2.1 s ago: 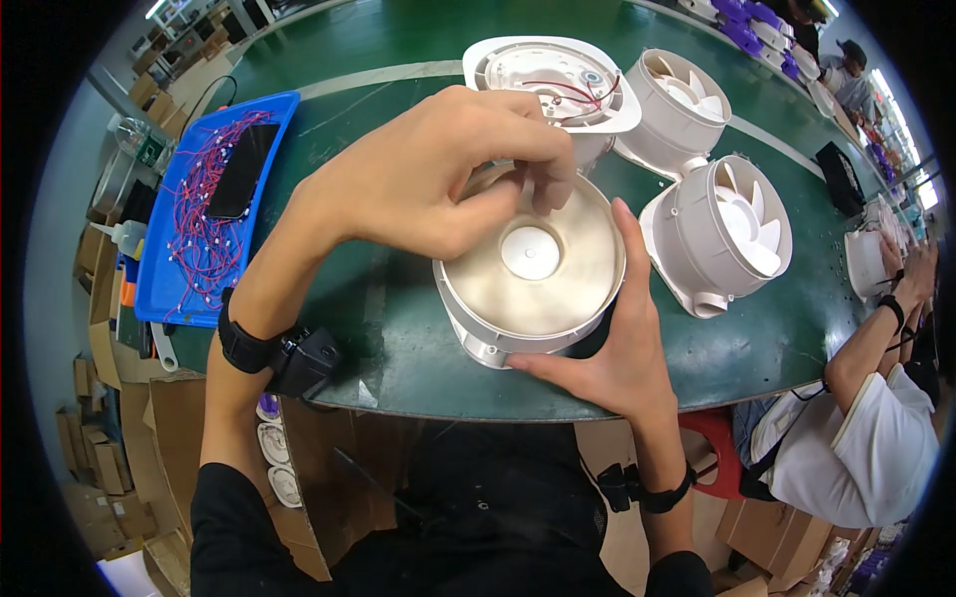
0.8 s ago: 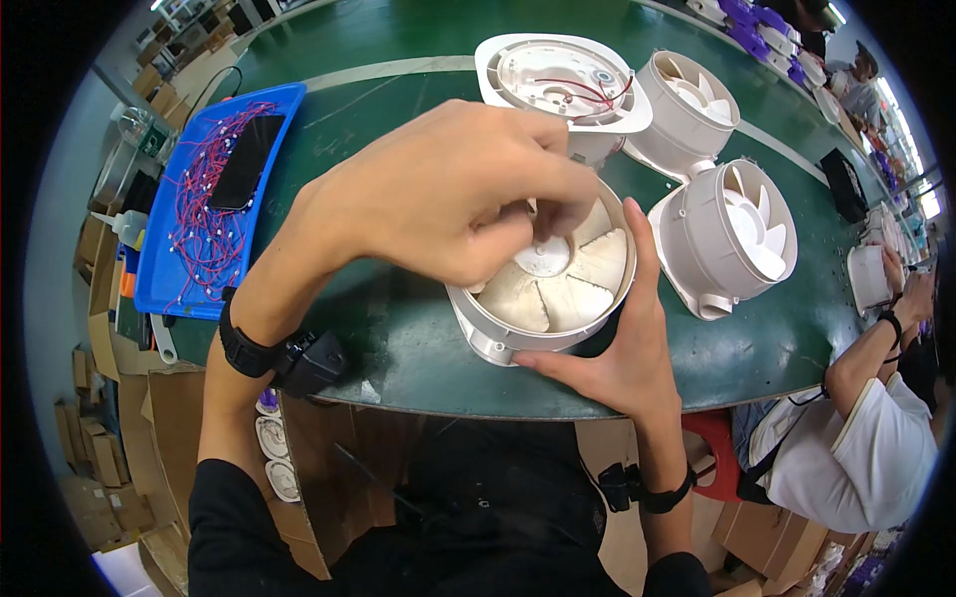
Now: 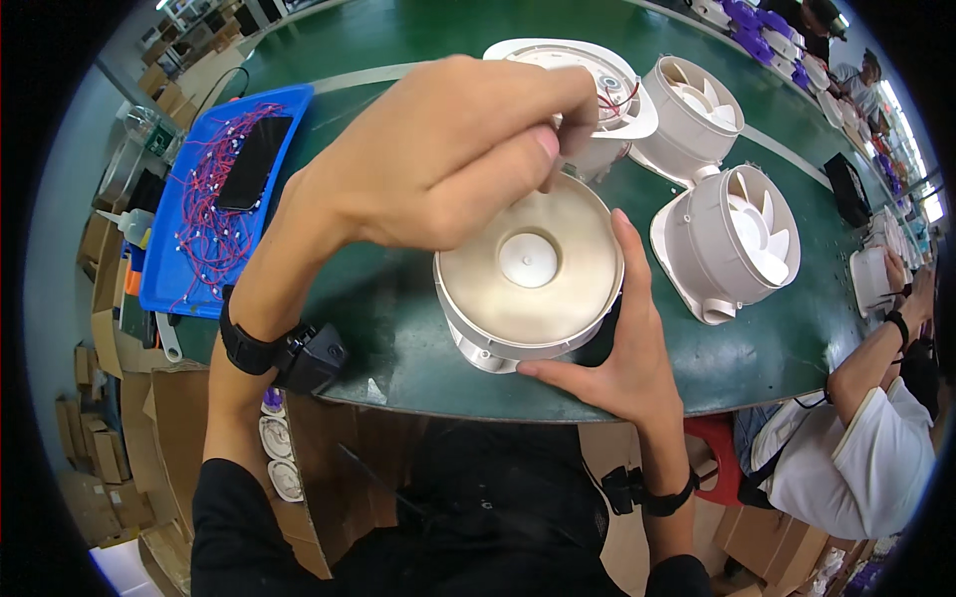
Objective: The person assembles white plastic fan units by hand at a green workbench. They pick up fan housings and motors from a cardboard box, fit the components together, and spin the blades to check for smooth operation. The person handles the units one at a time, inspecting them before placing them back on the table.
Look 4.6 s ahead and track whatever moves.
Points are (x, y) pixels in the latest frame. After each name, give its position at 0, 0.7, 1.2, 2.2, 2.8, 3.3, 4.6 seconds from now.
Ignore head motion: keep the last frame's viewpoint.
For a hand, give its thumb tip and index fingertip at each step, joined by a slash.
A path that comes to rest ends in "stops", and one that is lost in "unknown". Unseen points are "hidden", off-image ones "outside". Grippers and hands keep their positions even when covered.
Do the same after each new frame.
white fan unit with yellowed blades: (529, 272) (527, 272) (525, 272) (599, 276) (639, 276) (646, 297) (596, 288)
left hand: (548, 154)/(547, 133) (559, 218)/(573, 173) (560, 173)/(525, 136) (633, 191)/(630, 55) (604, 352)/(650, 115) (559, 395)/(669, 147) (580, 291)/(640, 231)

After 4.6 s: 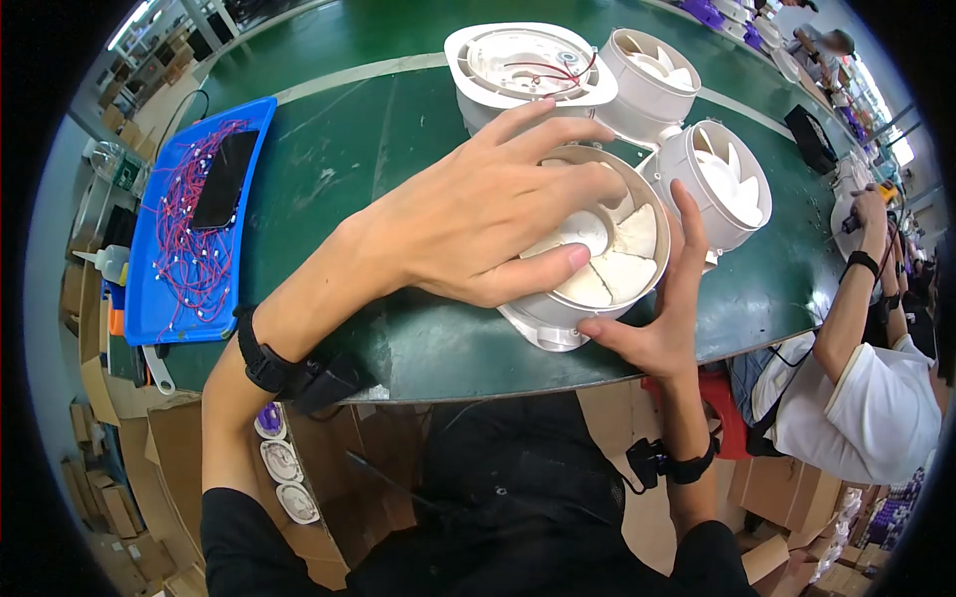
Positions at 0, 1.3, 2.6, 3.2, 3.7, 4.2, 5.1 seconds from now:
white fan unit with yellowed blades: (580, 251) (561, 256) (567, 251) (570, 251) (569, 251) (555, 256) (562, 259)
left hand: (565, 254)/(615, 190) (590, 155)/(550, 114) (540, 294)/(559, 228) (544, 305)/(552, 238) (552, 287)/(562, 217) (569, 139)/(568, 167) (499, 286)/(521, 149)
right hand: (571, 324)/(675, 183) (564, 337)/(654, 185) (562, 335)/(652, 184) (564, 338)/(650, 187) (564, 339)/(652, 186) (561, 339)/(648, 188) (651, 235)/(584, 224)

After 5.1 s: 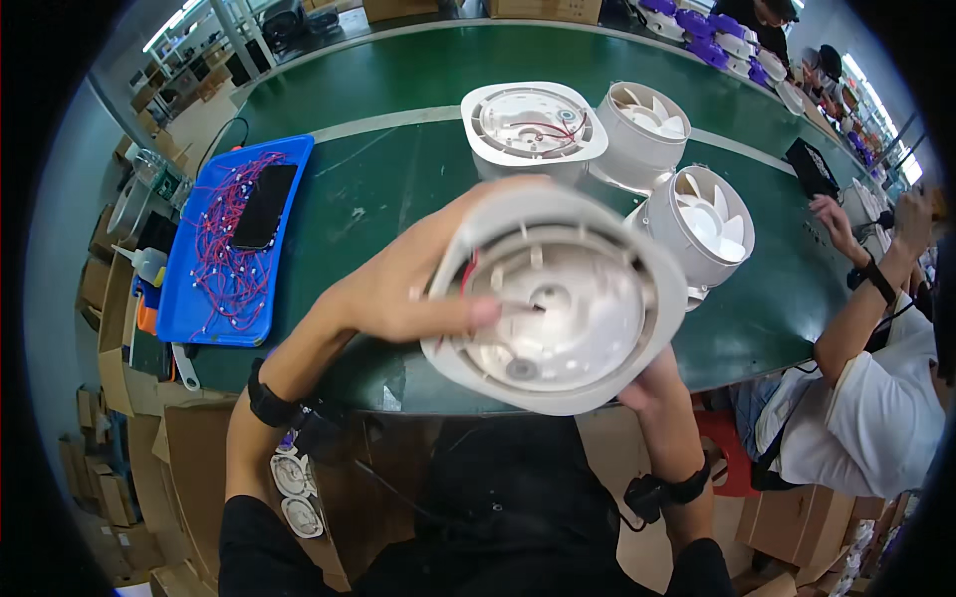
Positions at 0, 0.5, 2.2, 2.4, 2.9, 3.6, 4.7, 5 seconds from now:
white fan unit with yellowed blades: (556, 296) (560, 258) (691, 158) stops
white fan unit: (532, 136) (532, 136) (532, 136) (532, 136) (540, 141) (526, 102) (510, 146) (525, 134)
left hand: (493, 313)/(517, 201) (470, 215)/(521, 222) (556, 309)/(560, 261) (538, 175)/(552, 111) (535, 183)/(522, 99) (475, 108)/(468, 108) (447, 145)/(456, 111) (454, 139)/(470, 99)
right hand: (633, 273)/(578, 265) (547, 353)/(640, 214) (642, 358)/(651, 341) (602, 380)/(602, 365) (619, 326)/(620, 281) (581, 128)/(590, 109) (530, 180)/(557, 107) (562, 139)/(573, 111)

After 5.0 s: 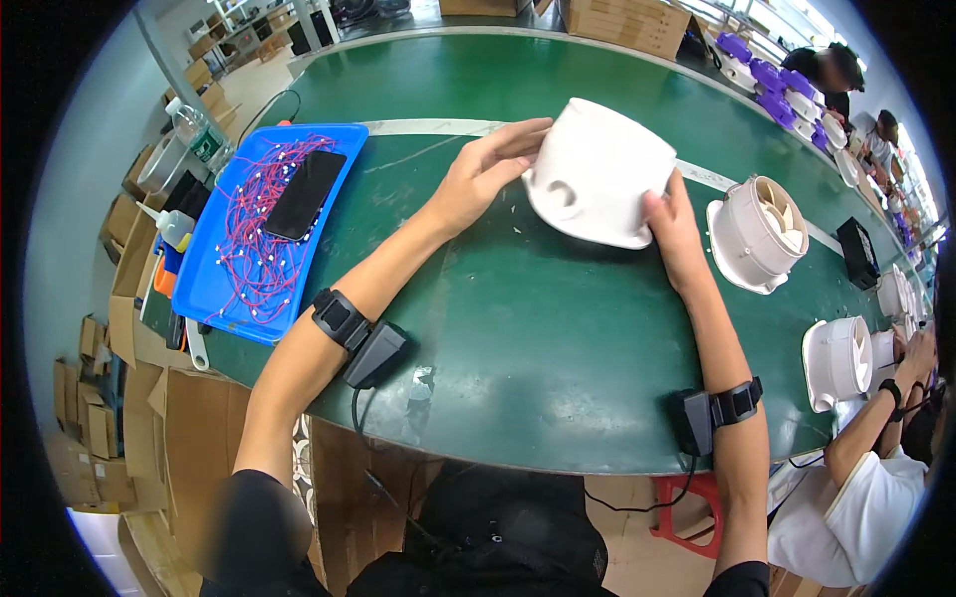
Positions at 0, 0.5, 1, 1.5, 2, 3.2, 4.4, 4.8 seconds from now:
white fan unit: (599, 175) (607, 191) (602, 190) (591, 192) (588, 173) (578, 179) (565, 166) (557, 166)
left hand: (525, 165)/(547, 124) (524, 235)/(527, 177) (455, 117)/(447, 105) (587, 211)/(558, 140) (516, 152)/(543, 150) (528, 170)/(539, 148) (492, 134)/(500, 126) (494, 136)/(528, 136)
right hand: (637, 189)/(649, 157) (618, 222)/(655, 145) (611, 220)/(651, 145) (625, 197)/(642, 148) (620, 224)/(649, 146) (590, 254)/(657, 149) (632, 196)/(634, 145) (603, 230)/(626, 158)

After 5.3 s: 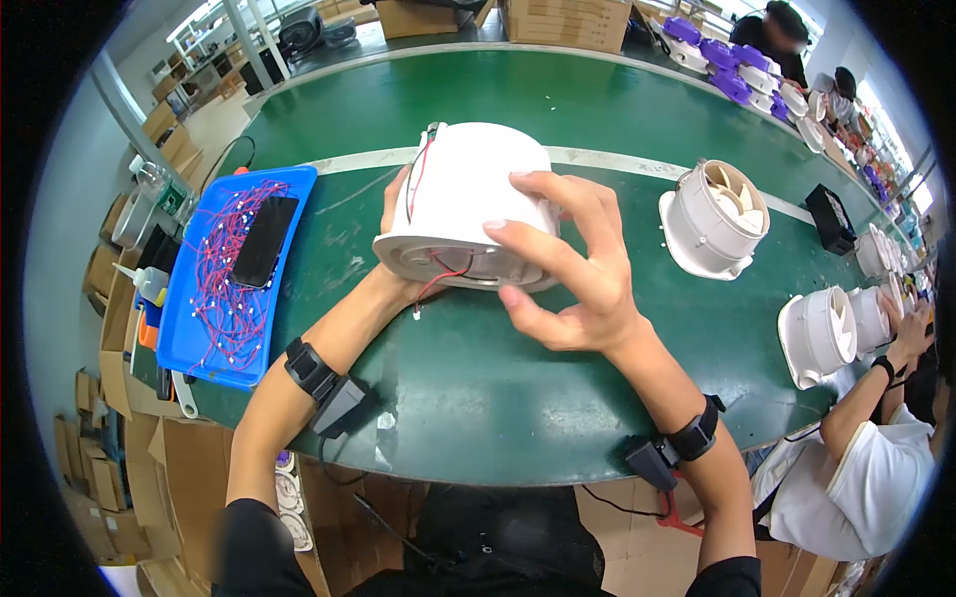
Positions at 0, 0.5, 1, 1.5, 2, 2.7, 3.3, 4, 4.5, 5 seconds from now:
white fan unit: (471, 206) (525, 240) (633, 336) (736, 323) stops
left hand: (414, 168)/(484, 171) (512, 281)/(492, 171) (585, 393)/(624, 289) (605, 384)/(628, 341) (291, 486)/(284, 468) (403, 482)/(405, 483) (323, 475)/(323, 461) (338, 447)/(339, 435) (339, 451)/(338, 439) (337, 471)/(334, 459)
right hand: (517, 284)/(504, 221) (548, 262)/(555, 269) (452, 474)/(485, 450) (549, 472)/(530, 452) (547, 472)/(527, 430) (530, 471)/(528, 415) (549, 486)/(535, 433) (521, 488)/(505, 436) (520, 485)/(510, 434) (516, 483)/(511, 428)

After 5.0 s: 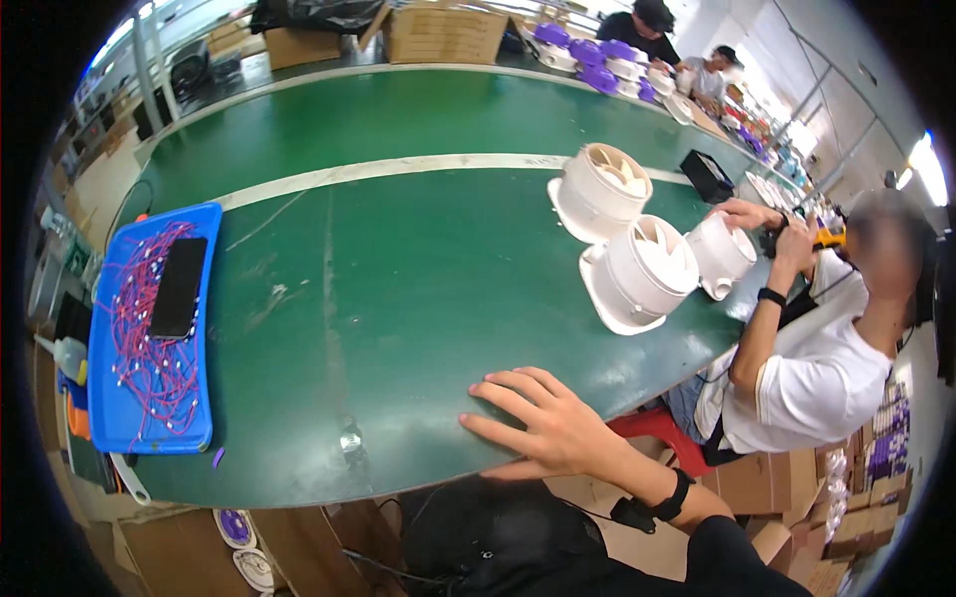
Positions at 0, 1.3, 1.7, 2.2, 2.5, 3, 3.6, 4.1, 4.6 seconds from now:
white fan unit: hidden outside (219, 569) (232, 311) (266, 322) (399, 253) (471, 211) (437, 206) (443, 216)
white fan unit: hidden (174, 566) (166, 390) (266, 201) (253, 204) stops
left hand: (296, 533)/(288, 521) outside/(185, 593) (146, 505)/(135, 446) (224, 251)/(242, 202) (300, 393)/(281, 310) (283, 210)/(326, 194) (419, 261)/(420, 239) (415, 246)/(367, 193) (403, 242)/(381, 204)
right hand: (491, 470)/(469, 417) (497, 463)/(475, 409) (503, 458)/(481, 408) (502, 457)/(489, 414) (504, 456)/(487, 421) (490, 399)/(497, 238) (530, 218)/(499, 207) (483, 272)/(511, 165) (500, 269)/(523, 170)

